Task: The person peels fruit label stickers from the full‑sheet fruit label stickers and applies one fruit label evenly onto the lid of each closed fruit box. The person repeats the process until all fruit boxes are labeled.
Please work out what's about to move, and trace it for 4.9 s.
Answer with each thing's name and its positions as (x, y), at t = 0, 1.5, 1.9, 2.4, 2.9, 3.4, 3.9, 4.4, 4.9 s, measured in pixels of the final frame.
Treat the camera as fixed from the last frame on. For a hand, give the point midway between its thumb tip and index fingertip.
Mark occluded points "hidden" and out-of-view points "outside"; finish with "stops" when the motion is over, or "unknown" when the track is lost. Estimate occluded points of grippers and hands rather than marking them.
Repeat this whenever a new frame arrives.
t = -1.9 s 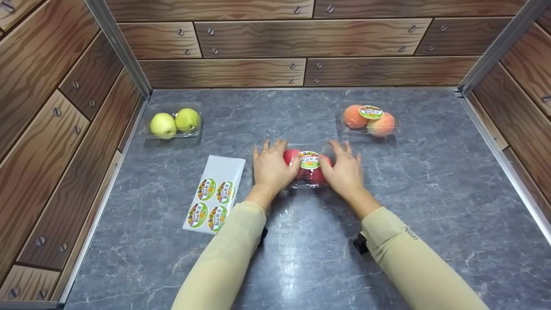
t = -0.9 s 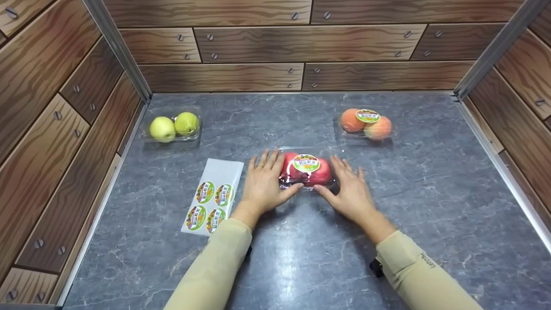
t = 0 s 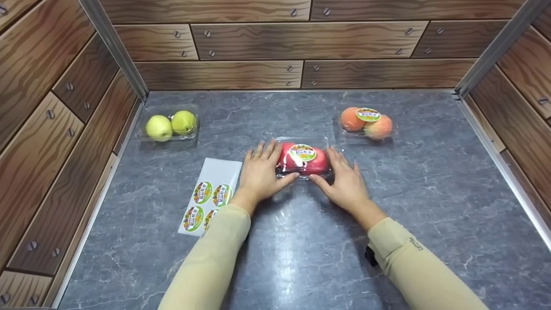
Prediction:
clear box of red fruit: (302, 159) (299, 133) (299, 128) (299, 125) stops
right hand: (326, 166) (321, 139) (321, 134) (320, 130) (320, 129) (318, 124) (285, 122) (234, 126) (210, 131)

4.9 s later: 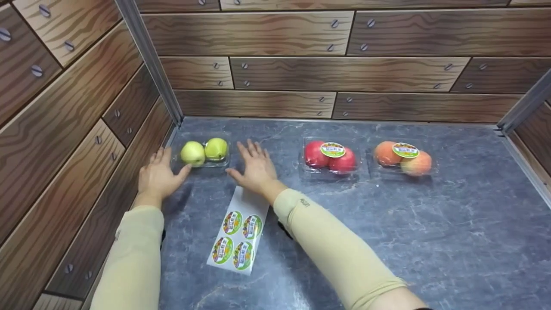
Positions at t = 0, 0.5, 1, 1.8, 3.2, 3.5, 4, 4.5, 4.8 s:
clear box of green fruit: (204, 152) (204, 152) (205, 153) (229, 158) (261, 174) (264, 179) (269, 186) (273, 189) (277, 194)
left hand: (191, 160) (196, 160) (199, 162) (224, 168) (255, 186) (258, 192) (261, 198) (263, 202) (267, 208)
right hand: (242, 160) (228, 161) (230, 165) (257, 169) (291, 186) (295, 193) (301, 203) (306, 210) (312, 216)

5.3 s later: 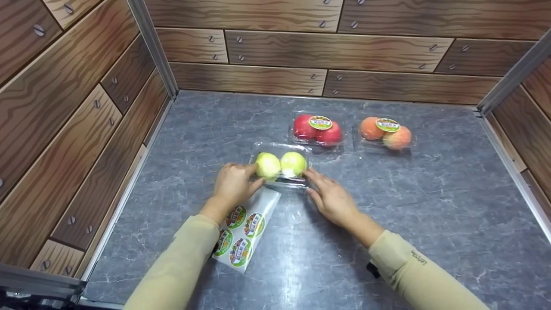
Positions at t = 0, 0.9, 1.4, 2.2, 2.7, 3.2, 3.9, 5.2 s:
clear box of green fruit: (281, 165) (316, 154) (326, 154) (330, 154) stops
sheet of fruit label stickers: (245, 227) (245, 227) (245, 227) (245, 227) (245, 227) (245, 227) (245, 227) (254, 215)
left hand: (270, 179) (296, 182) (306, 181) (309, 180) (309, 178) (296, 178) (265, 187) (262, 193)
right hand: (312, 183) (338, 184) (347, 184) (350, 184) (350, 185) (344, 187) (290, 217) (282, 214)

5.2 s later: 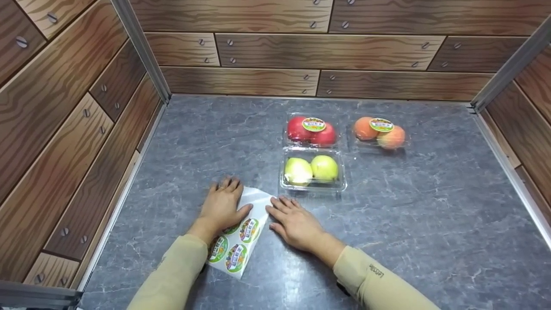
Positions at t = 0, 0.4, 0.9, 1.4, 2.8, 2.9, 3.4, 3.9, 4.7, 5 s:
sheet of fruit label stickers: (240, 232) (240, 233) (235, 221) (251, 189) (311, 171) (313, 170) (314, 173) (307, 173) (306, 177) (307, 178)
oval fruit label sticker: (231, 227) (231, 227) (227, 211) (239, 188) (298, 161) (300, 160) (307, 158) (304, 154) (304, 157) (305, 159)
left hand: (257, 197) (258, 201) (252, 191) (262, 172) (307, 167) (308, 170) (305, 176) (305, 170) (313, 171) (314, 172)
right hand: (277, 218) (277, 218) (279, 206) (293, 183) (335, 162) (337, 161) (344, 158) (327, 162) (317, 169) (318, 171)

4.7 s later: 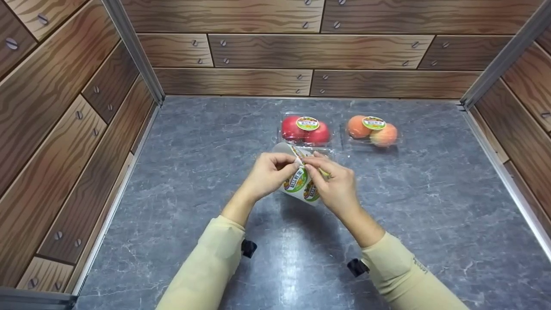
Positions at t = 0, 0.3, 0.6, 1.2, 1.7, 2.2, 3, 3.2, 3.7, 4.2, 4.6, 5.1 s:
sheet of fruit label stickers: (300, 173) (300, 174) (300, 174) (299, 175) (298, 175) (298, 178) (295, 178) (293, 178) (287, 179) (269, 176) (240, 182) (230, 187)
oval fruit label sticker: (298, 155) (298, 156) (298, 156) (299, 157) (299, 158) (303, 160) (310, 164) (313, 163) (314, 162) (325, 164) (328, 167) (328, 168)
left hand: (307, 169) (308, 170) (309, 171) (310, 172) (307, 173) (302, 176) (293, 180) (290, 180) (283, 181) (263, 177) (237, 177) (223, 188)
right hand: (311, 167) (312, 169) (312, 169) (312, 169) (314, 169) (318, 167) (328, 166) (330, 166) (333, 167) (346, 168) (351, 171) (350, 172)

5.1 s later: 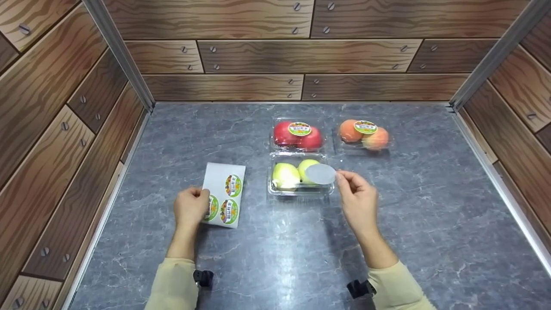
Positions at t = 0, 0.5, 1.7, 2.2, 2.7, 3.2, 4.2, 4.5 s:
oval fruit label sticker: (320, 174) (321, 175) (308, 168) (307, 170) (305, 171) (309, 174) (300, 161) (302, 161)
left hand: (216, 196) (210, 201) (303, 181) (311, 184) (311, 187) (309, 183) (299, 168) (301, 170)
right hand: (342, 178) (342, 179) (329, 175) (326, 177) (325, 179) (325, 177) (318, 178) (317, 178)

